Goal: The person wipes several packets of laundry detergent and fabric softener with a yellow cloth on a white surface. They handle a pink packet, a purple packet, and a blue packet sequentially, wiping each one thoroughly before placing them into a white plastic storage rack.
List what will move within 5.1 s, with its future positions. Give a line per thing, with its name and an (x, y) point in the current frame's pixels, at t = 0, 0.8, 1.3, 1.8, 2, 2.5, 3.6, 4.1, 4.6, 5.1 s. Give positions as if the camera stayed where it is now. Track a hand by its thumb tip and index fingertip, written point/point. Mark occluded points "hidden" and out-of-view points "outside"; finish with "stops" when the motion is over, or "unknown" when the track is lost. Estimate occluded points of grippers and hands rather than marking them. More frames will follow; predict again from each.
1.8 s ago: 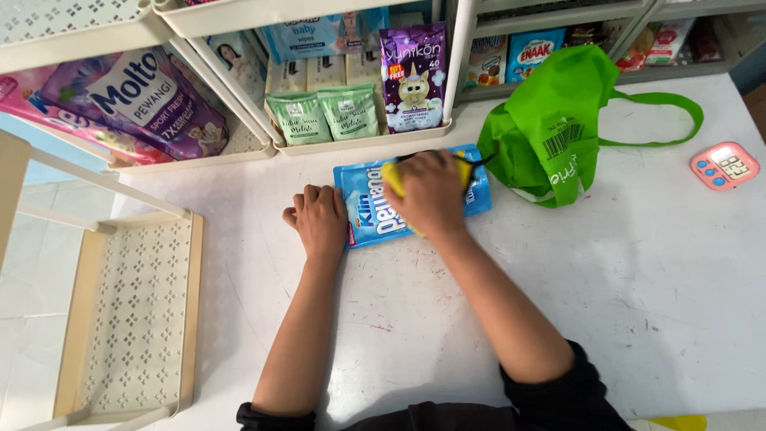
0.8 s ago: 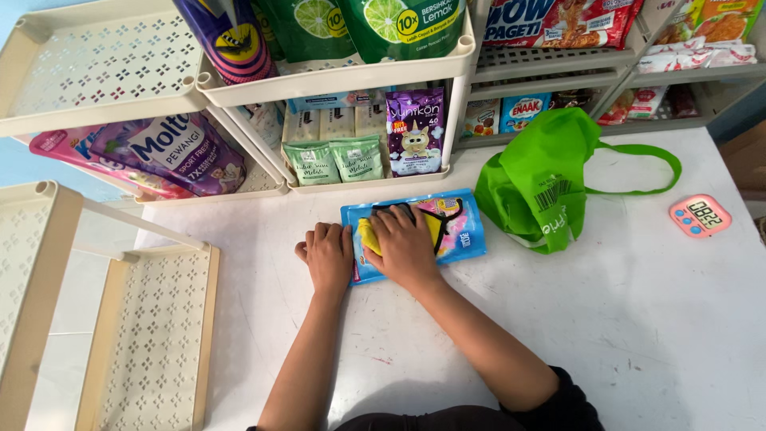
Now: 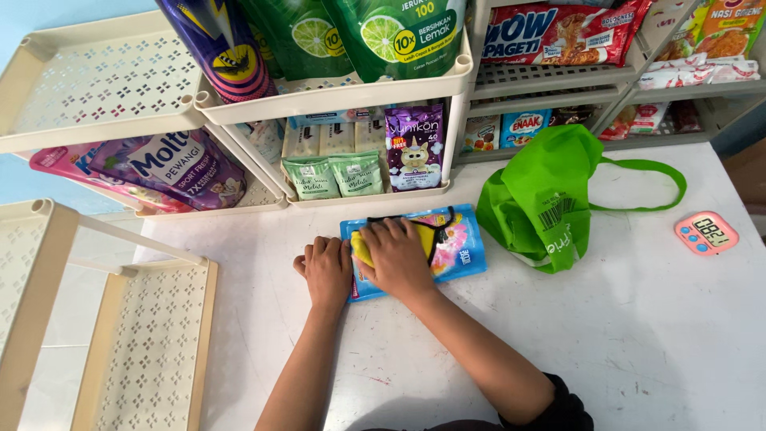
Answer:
blue So Klin Pewangi pouch: (414, 251) (414, 251) (413, 251) (414, 251) (414, 253) (415, 253) (416, 253) (417, 250) (410, 239) (398, 242)
yellow cloth with black trim: (393, 242) (417, 236) (448, 235) (419, 239) (389, 248) (390, 255) (398, 240) (465, 227) (465, 229) (462, 267)
left hand: (345, 243)/(343, 248) (346, 242)/(344, 246) (345, 242)/(343, 248) (345, 243)/(343, 248) (344, 245)/(343, 250) (344, 247)/(343, 251) (345, 245)/(343, 250) (344, 241)/(344, 246) (366, 248)/(355, 235) (353, 268)/(350, 267)
right hand: (355, 258)/(366, 227) (377, 247)/(393, 226) (409, 240)/(420, 225) (374, 250)/(394, 225) (359, 271)/(361, 232) (363, 273)/(363, 237) (363, 260)/(369, 230) (439, 217)/(449, 205) (443, 231)/(457, 214) (444, 278)/(451, 251)

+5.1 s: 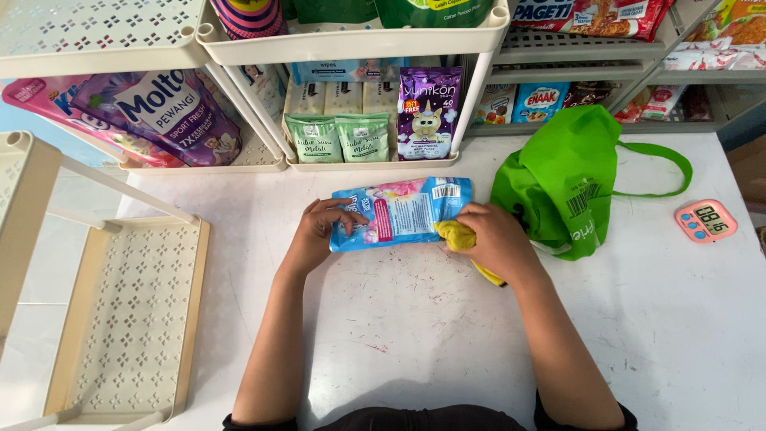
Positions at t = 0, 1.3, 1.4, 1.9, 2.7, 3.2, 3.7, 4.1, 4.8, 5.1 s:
blue So Klin Pewangi pouch: (401, 213) (410, 225) stops
yellow cloth with black trim: (464, 242) (405, 212) (395, 213) (461, 209) (386, 233) (386, 238) (376, 212) (436, 208) (400, 206) (471, 211)
left hand: (352, 238)/(349, 236) (341, 210)/(332, 216) stops
right hand: (446, 251)/(455, 226) (360, 223)/(381, 191) (353, 225)/(368, 196) (413, 207)/(436, 185) (355, 254)/(358, 219) (352, 264)/(357, 229) (344, 228)/(349, 195) (401, 217)/(411, 190) (361, 214)/(374, 193) (442, 193)/(458, 189)

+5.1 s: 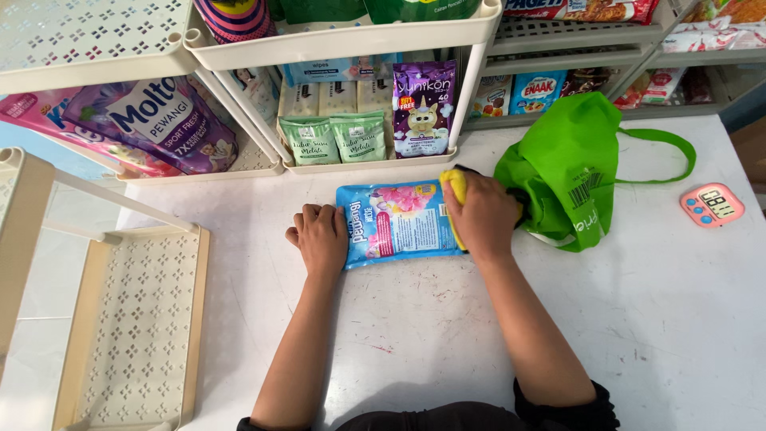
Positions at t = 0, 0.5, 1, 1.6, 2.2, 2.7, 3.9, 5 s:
blue So Klin Pewangi pouch: (409, 221) (411, 221) (410, 221) (412, 221) (411, 220) (413, 221) (407, 210) (418, 177)
yellow cloth with black trim: (472, 204) (371, 207) (472, 199) (394, 210) (438, 213) (394, 256) (496, 207) (496, 207)
left hand: (340, 210)/(336, 216) (337, 216)/(334, 210) (339, 210)/(338, 213) (339, 211)/(336, 214) (338, 209)/(337, 214) (339, 210)/(336, 214) (346, 195)/(347, 214) (366, 133)/(373, 141)
right hand: (442, 186)/(457, 181) (337, 224)/(344, 199) (443, 187)/(456, 179) (358, 229)/(367, 193) (393, 226)/(408, 191) (365, 287)/(361, 255) (436, 201)/(435, 178) (464, 126)/(460, 119)

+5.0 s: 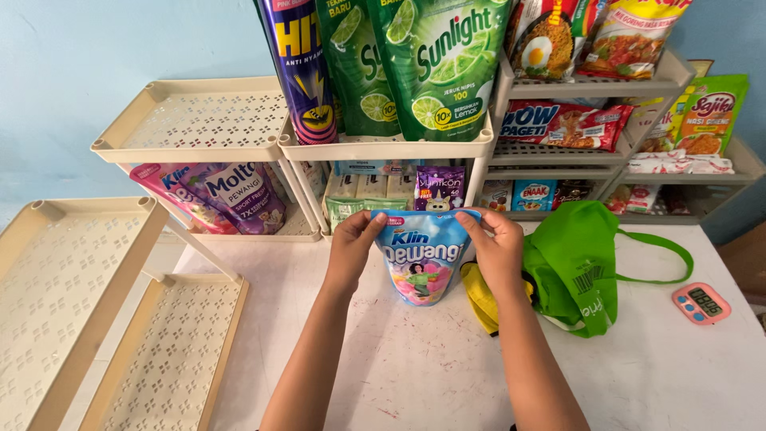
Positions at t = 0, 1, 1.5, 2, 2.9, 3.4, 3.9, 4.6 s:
blue So Klin Pewangi pouch: (423, 255) (262, 257) (252, 211) (242, 216) (264, 196) stops
left hand: (384, 217)/(389, 224) (297, 260)/(261, 257) (286, 229)/(244, 224) (279, 229)/(235, 229) (298, 216)/(252, 213) (298, 228)/(257, 218) (291, 227)/(256, 209) (293, 227)/(264, 206)
right hand: (460, 218)/(459, 213) (348, 281)/(346, 257) (352, 295)/(349, 272) stops

